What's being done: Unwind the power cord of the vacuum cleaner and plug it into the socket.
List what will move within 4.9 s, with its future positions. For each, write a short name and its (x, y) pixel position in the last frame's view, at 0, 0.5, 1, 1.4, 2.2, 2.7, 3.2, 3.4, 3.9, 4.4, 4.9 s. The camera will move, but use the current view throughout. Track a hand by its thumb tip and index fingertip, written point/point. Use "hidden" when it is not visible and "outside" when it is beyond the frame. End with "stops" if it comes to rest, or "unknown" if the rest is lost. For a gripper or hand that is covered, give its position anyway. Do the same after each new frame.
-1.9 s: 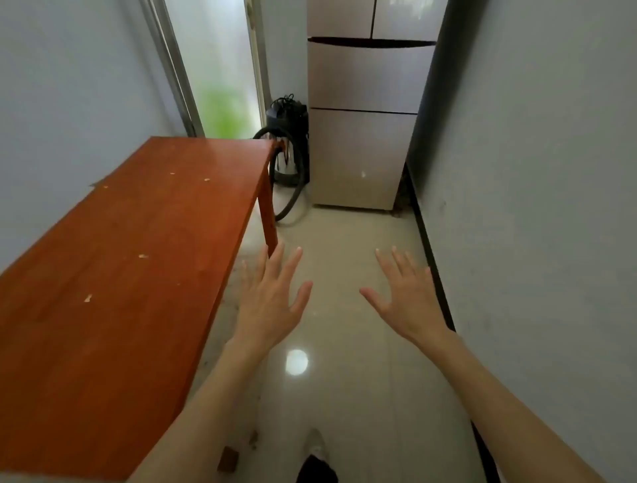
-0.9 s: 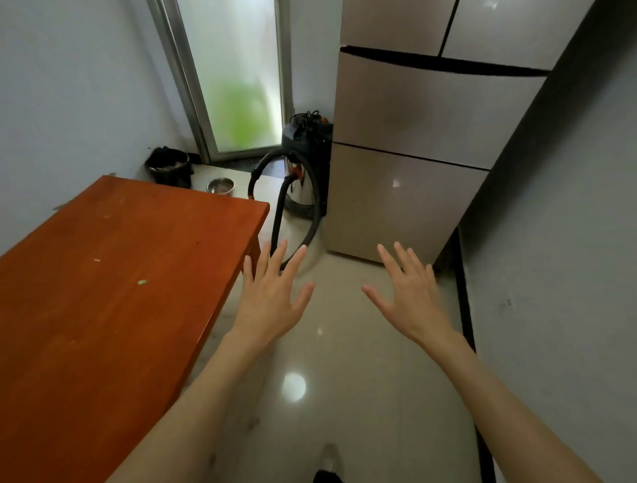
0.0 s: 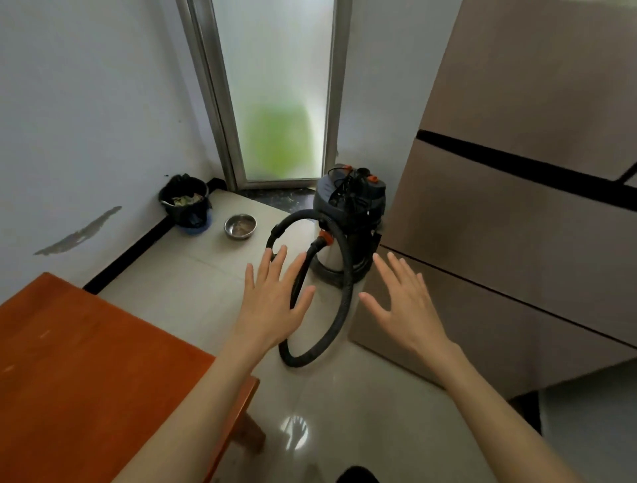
grey canister vacuum cleaner: (348, 219) (348, 219) (348, 219) (348, 219) (348, 219) (331, 228) (314, 239) (311, 238) (305, 254) (297, 282) (294, 304)
black power cord with plug: (350, 191) (350, 191) (350, 191) (350, 191) (350, 191) (328, 200) (310, 211) (307, 212) (304, 231) (307, 264) (300, 298)
left hand: (312, 281)/(301, 245) (300, 183)/(288, 172) (297, 177)/(294, 170) (317, 175)/(319, 175) (330, 194)/(333, 196) (312, 207)/(313, 208) (295, 223)/(296, 223) (293, 225)/(296, 223) (291, 247)/(294, 243) (285, 283)/(291, 276) (274, 308)/(284, 308)
right hand: (360, 289)/(375, 247) (328, 186)/(336, 165) (323, 168)/(330, 161) (348, 167)/(360, 169) (344, 203)/(349, 196) (328, 217)/(330, 210) (314, 232)/(314, 225) (311, 234)/(312, 225) (313, 253)/(313, 241) (312, 289)/(313, 273) (295, 339)/(305, 318)

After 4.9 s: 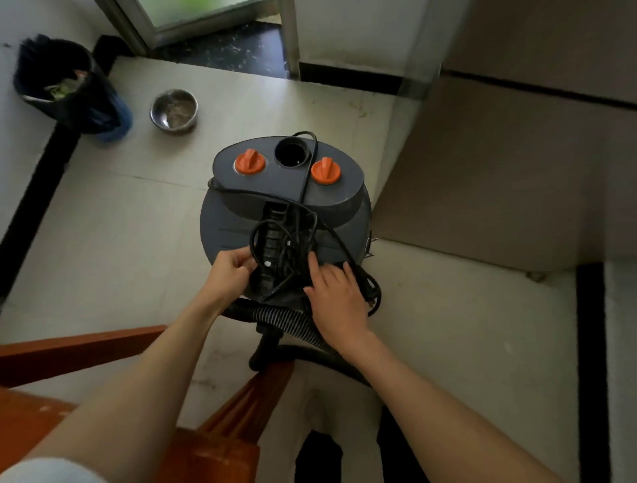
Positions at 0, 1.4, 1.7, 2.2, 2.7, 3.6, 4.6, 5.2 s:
grey canister vacuum cleaner: (287, 221) (293, 217) (305, 214) (323, 240) (373, 276) (496, 349) (516, 349) (516, 349)
black power cord with plug: (299, 249) (366, 277) (366, 277) (436, 255) (549, 289) outside outside outside
left hand: (254, 259)/(273, 254) (309, 235)/(268, 200) (329, 220)/(288, 198) (337, 248)/(326, 236) (401, 286)/(398, 300) (560, 405)/(533, 344) (620, 392)/(573, 331) (616, 400)/(592, 331)
right hand: (305, 298)/(313, 259) (328, 211)/(339, 149) (346, 171)/(351, 153) (354, 245)/(353, 235) (421, 310)/(426, 289) (579, 396)/(575, 348) outside (628, 341)/(633, 338)

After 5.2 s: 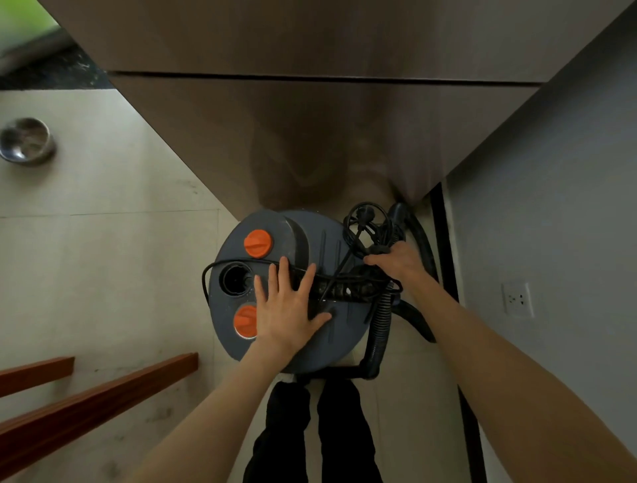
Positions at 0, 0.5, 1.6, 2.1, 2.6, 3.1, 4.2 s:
black power cord with plug: (373, 244) (376, 245) (364, 220) (357, 231) (357, 231) (358, 237) (364, 239)
left hand: (327, 306)/(309, 258) (290, 257)/(295, 249) (347, 171)/(361, 166) (339, 263)/(314, 229) (315, 300)/(309, 257) (327, 259)/(322, 246) (332, 222)/(338, 218)
right hand: (362, 259)/(379, 256) (365, 265)/(376, 261) (362, 252)/(360, 234) (408, 256)/(390, 261) (368, 331)/(373, 320) (409, 284)/(394, 289) (372, 239)/(376, 233)

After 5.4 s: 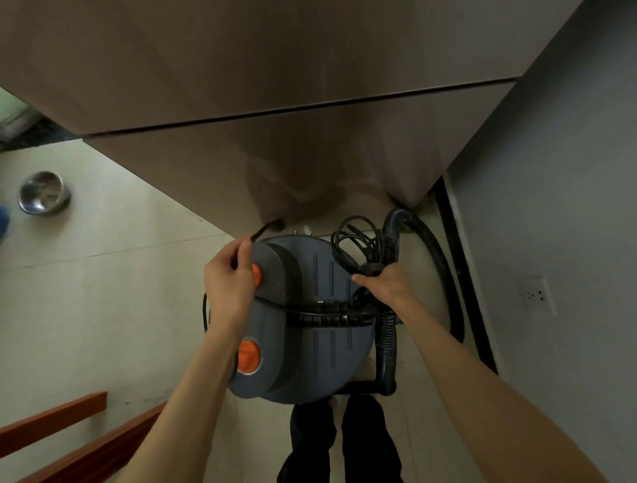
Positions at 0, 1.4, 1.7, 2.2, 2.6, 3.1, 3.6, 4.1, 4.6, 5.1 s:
black power cord with plug: (361, 257) (364, 292) (362, 295) (362, 299) (362, 299) (367, 303) (364, 305) (359, 301) (362, 302) (371, 301)
left hand: (245, 239)/(251, 230) (368, 313)/(359, 301) (361, 313)/(356, 302) (360, 319)/(355, 304) (356, 319)/(353, 305) (357, 319)/(355, 302) (360, 328)/(358, 310) (350, 324)/(341, 306) (347, 320)/(348, 295) (351, 315)/(349, 286)
right hand: (348, 274)/(377, 270) (377, 300)/(383, 304) (382, 310)/(374, 303) (372, 307)/(378, 307) (379, 310)/(377, 310) (375, 302)/(369, 307) (377, 310)/(368, 311) (370, 320)/(376, 322) (433, 247)/(404, 248) (370, 301)/(362, 304)

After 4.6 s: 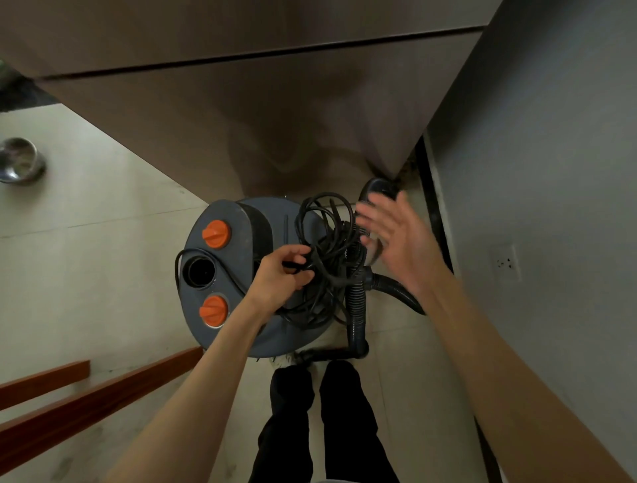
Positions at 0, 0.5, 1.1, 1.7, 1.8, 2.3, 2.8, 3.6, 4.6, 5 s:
black power cord with plug: (326, 257) (335, 256) (342, 261) (338, 220) (332, 200) (366, 196) hidden (86, 289) (121, 242) (156, 115)
left hand: (310, 273)/(312, 249) (313, 267)/(313, 240) (316, 236)/(306, 246) (295, 192)/(285, 204) (308, 176)/(302, 185) unknown
right hand: (391, 197)/(363, 198) (333, 254)/(327, 259) (353, 255)/(346, 261) (426, 238)/(426, 231) (426, 217)/(426, 211) (374, 167)/(419, 130) (197, 222)/(187, 178) (88, 276)/(94, 317) (152, 224)/(124, 223) (312, 151)/(305, 149)

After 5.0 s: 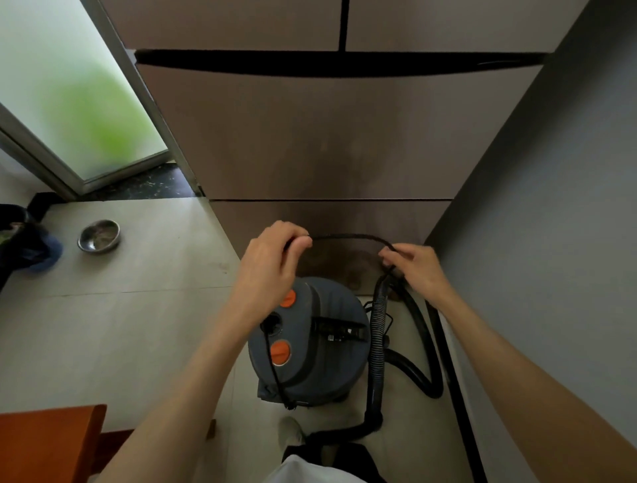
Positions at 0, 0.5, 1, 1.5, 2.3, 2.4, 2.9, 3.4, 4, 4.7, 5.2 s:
black power cord with plug: (343, 236) (376, 182) (347, 233) (351, 236) (271, 317) (260, 321) (263, 273) (376, 256) (476, 295) (444, 345) (457, 358)
left hand: (307, 232)/(309, 243) (305, 211)/(302, 212) (325, 226)/(326, 225) (320, 267)/(319, 272) (258, 327)/(258, 333) (242, 339)/(246, 344) (219, 296)/(218, 297) (349, 240)/(353, 229) (483, 276)/(489, 275) (442, 331)/(447, 337) (473, 348)/(472, 349)
right hand: (381, 251)/(377, 250) (440, 171)/(444, 155) (387, 245)/(380, 234) (386, 229)/(378, 237) (282, 315)/(278, 318) (276, 317)/(268, 319) (309, 277)/(300, 286) (394, 267)/(386, 282) (525, 279)/(493, 291) (459, 333)/(451, 331) (461, 355)/(455, 354)

